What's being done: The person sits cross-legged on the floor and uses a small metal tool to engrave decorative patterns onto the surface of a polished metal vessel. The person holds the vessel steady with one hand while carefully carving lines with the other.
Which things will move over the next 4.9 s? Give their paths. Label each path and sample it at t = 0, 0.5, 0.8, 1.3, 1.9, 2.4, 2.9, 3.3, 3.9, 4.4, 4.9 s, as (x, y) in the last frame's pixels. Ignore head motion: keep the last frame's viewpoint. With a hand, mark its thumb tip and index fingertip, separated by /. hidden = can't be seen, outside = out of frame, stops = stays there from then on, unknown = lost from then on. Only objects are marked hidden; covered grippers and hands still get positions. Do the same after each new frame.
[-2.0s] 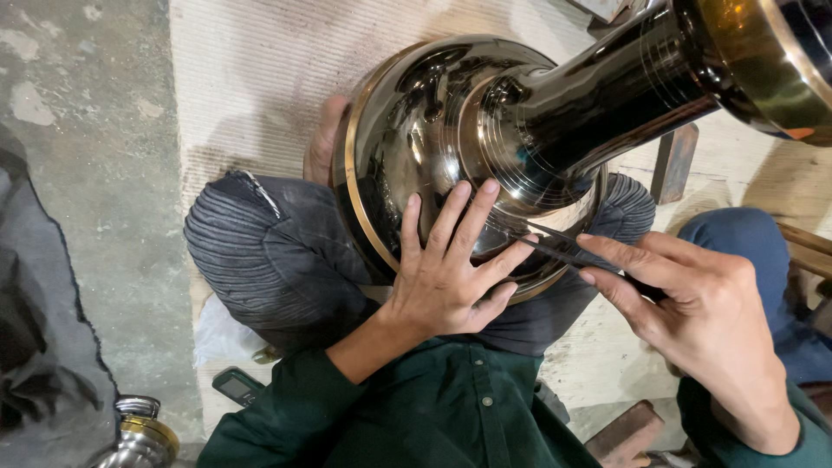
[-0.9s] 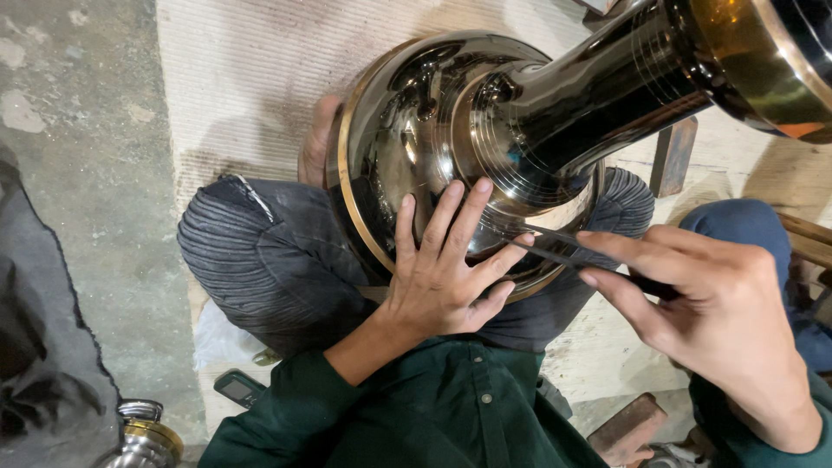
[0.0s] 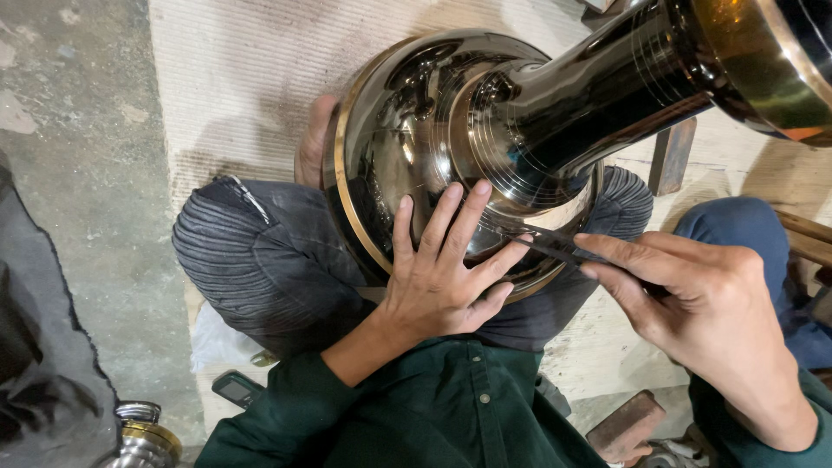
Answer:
small metal divider tool: (575, 252) (571, 251) (570, 250) (551, 232) (530, 227) (513, 222) (526, 235) (536, 245) (551, 261) hidden hidden
left hand: (512, 284)/(524, 239) (510, 283)/(524, 240) (510, 282)/(524, 239) (448, 277)/(445, 256) (444, 277)/(442, 258) (435, 270)/(436, 252) (377, 224)/(365, 178) (381, 219)/(374, 176) (386, 221)/(376, 172) (382, 223)/(372, 176) (386, 220)/(372, 179)
right hand: (595, 276)/(588, 242) (588, 280)/(580, 240) (591, 279)/(580, 240) (594, 268)/(576, 231) (582, 248)/(553, 228) (577, 248)/(535, 219) (572, 248)/(549, 237) (563, 238)/(559, 244) (575, 260)/(558, 251) (577, 228)/(587, 234) (581, 227)/(573, 227)

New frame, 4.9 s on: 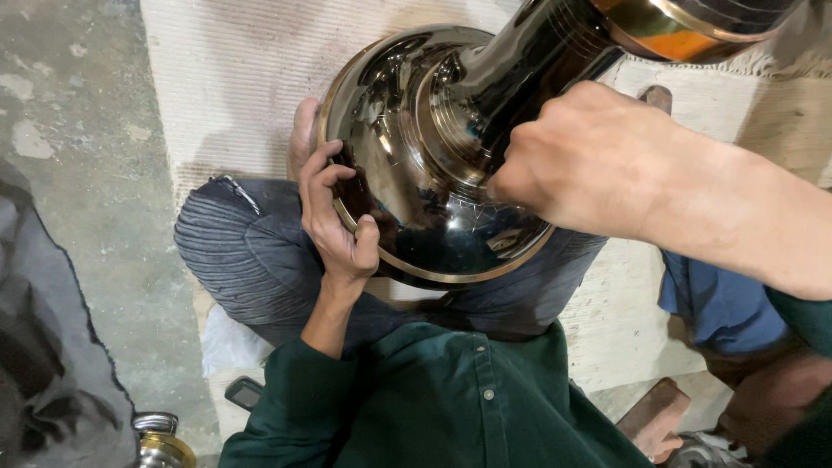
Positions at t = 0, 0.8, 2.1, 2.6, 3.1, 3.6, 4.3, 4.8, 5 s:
polished dark metal vase with gold bands: (486, 110) (481, 116) (470, 129) (473, 120) (477, 122) (477, 118) (472, 114) (456, 113) (456, 113)
small metal divider tool: hidden hidden (582, 230) (579, 178) (572, 182) (568, 182) (575, 167) (521, 60) (492, 1)
left hand: (365, 211)/(351, 179) (363, 211)/(349, 179) (371, 196)/(360, 147) (381, 189)/(327, 132) (376, 193)/(323, 131) (376, 193)/(320, 132) (448, 148)/(407, 70) (371, 58)/(350, 3) outside
right hand: (526, 183)/(524, 187) (531, 191)/(550, 189) (566, 239)/(576, 210) (557, 175)/(562, 173) (552, 184)/(554, 181) (549, 182)/(551, 180) (560, 172)/(557, 165) (589, 62)/(584, 67) outside

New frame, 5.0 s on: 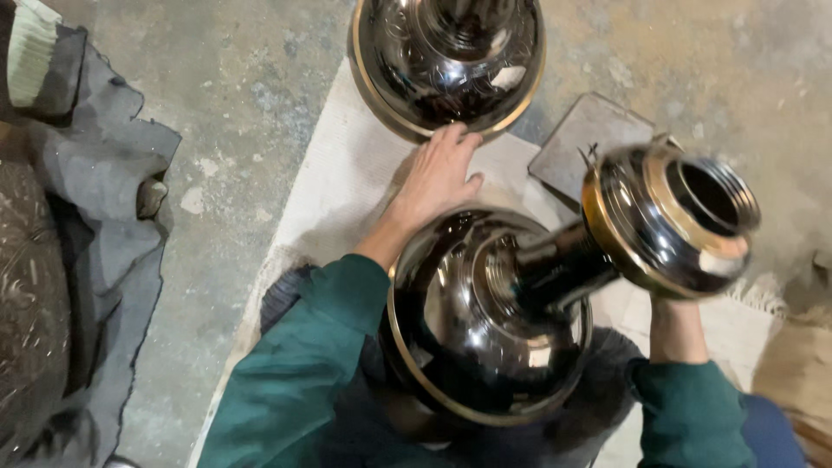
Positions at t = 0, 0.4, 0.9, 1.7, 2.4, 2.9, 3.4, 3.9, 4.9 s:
polished dark metal vase with gold bands: (539, 276) (539, 276) (539, 276) (539, 276) (539, 276) (539, 276) (539, 276) (522, 257) (522, 278)
small metal divider tool: (576, 212) (544, 118) (509, 87) (485, 87) (477, 86) (498, 84) (652, 312) (631, 373) (610, 401)
engraved dark metal vase with gold bands: (451, 42) (457, 33) (446, 27) (438, 34) (428, 36) (429, 39) (444, 78) (443, 158) (443, 158)
left hand: (476, 176)/(472, 137) (464, 40)/outside outside (468, 85)/(404, 11) (468, 84)/(405, 18) (472, 90)/(409, 18) (451, 98)/(412, 44) (451, 192)/(435, 166) (461, 207)/(451, 194)
right hand: (606, 197)/(608, 192) (538, 129)/(537, 124) (506, 96)/(511, 89) (480, 96)/(481, 73) (476, 96)/(474, 74) (493, 93)/(494, 72) (657, 276)/(684, 265) (622, 372)/(639, 357) (602, 402)/(620, 391)

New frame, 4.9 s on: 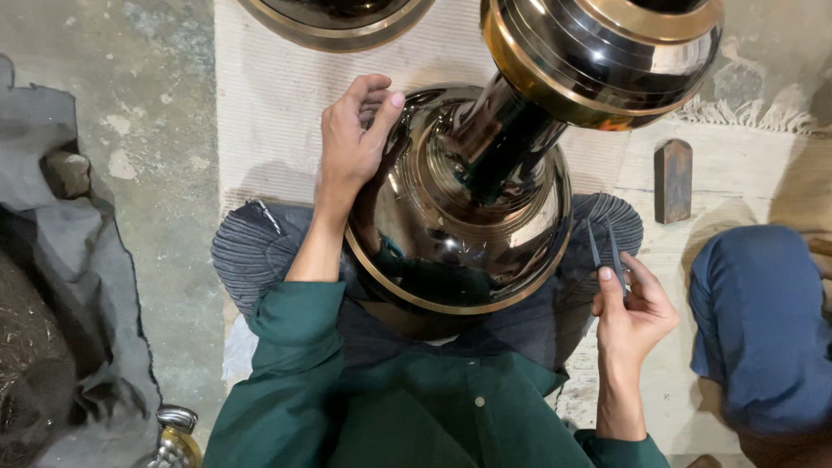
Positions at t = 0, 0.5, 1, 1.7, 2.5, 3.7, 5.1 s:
polished dark metal vase with gold bands: (491, 162) (493, 163) (491, 163) (469, 169) (475, 179) (479, 177) (483, 175)
small metal divider tool: (611, 268) (612, 270) (616, 276) (558, 254) (545, 250) (529, 249) (527, 256)
left hand: (399, 94)/(387, 81) (398, 96)/(388, 83) (402, 99)/(392, 85) (508, 291)/(498, 264) (513, 291)/(508, 252) (478, 297)/(480, 281) (457, 300)/(457, 294)
right hand: (603, 271)/(621, 256) (605, 275)/(622, 258) (608, 277)/(625, 258) (570, 264)/(564, 239) (565, 265)/(553, 241) (574, 274)/(538, 240) (549, 280)/(513, 250)

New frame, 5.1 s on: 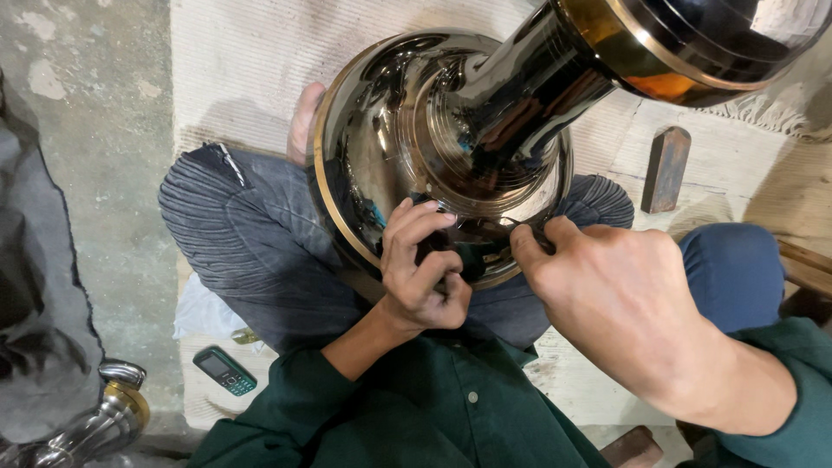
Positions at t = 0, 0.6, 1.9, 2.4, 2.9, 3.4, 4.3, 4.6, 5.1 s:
polished dark metal vase with gold bands: (497, 127) (499, 126) (494, 128) (490, 129) (491, 130) (487, 131) (485, 101) (507, 104) (518, 112)
small metal divider tool: (541, 237) (545, 241) (521, 214) hidden hidden hidden (562, 221) (561, 235) (511, 295)
left hand: (448, 270)/(450, 265) (437, 265)/(425, 253) (496, 264)/(495, 208) (496, 261)/(500, 213) (496, 259)/(500, 211) (496, 259)/(499, 213) (566, 109)/outside (566, 100)/outside (548, 124)/outside
right hand: (562, 269)/(525, 228) (564, 267)/(524, 221) (572, 209)/(545, 206) (562, 211)/(586, 207) (560, 215)/(578, 212) (543, 207)/(551, 205) (547, 219)/(550, 226) (524, 236)/(539, 248) (488, 303)/(493, 293)

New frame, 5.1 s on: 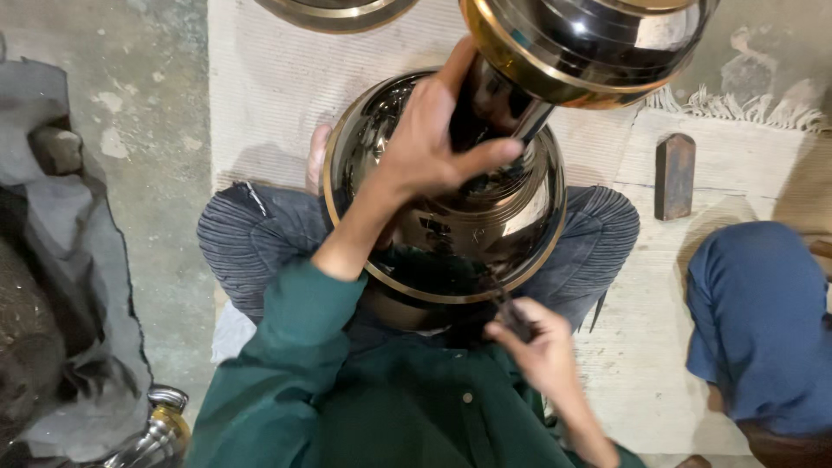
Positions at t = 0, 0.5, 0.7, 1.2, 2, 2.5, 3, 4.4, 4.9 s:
polished dark metal vase with gold bands: (484, 146) (480, 165) (479, 162) (476, 159) (474, 160) (479, 155) (474, 153) stops
small metal divider tool: (512, 317) (550, 260) (537, 256) (526, 252) (521, 250) (518, 235) (493, 241) (512, 244) (503, 233)
left hand: (508, 153)/(488, 40) (486, 257)/(431, 175) (492, 250)/(427, 172) (489, 246)/(421, 173) (488, 246)/(422, 172) (464, 255)/(398, 173) (448, 256)/(383, 173) stops
right hand: (490, 326)/(495, 316) (534, 271)/(547, 236) (527, 268)/(534, 238) (528, 268)/(528, 238) (524, 264)/(521, 236) (535, 259)/(504, 228) (510, 257)/(491, 229) (559, 274)/(517, 252) (538, 239)/(511, 226)

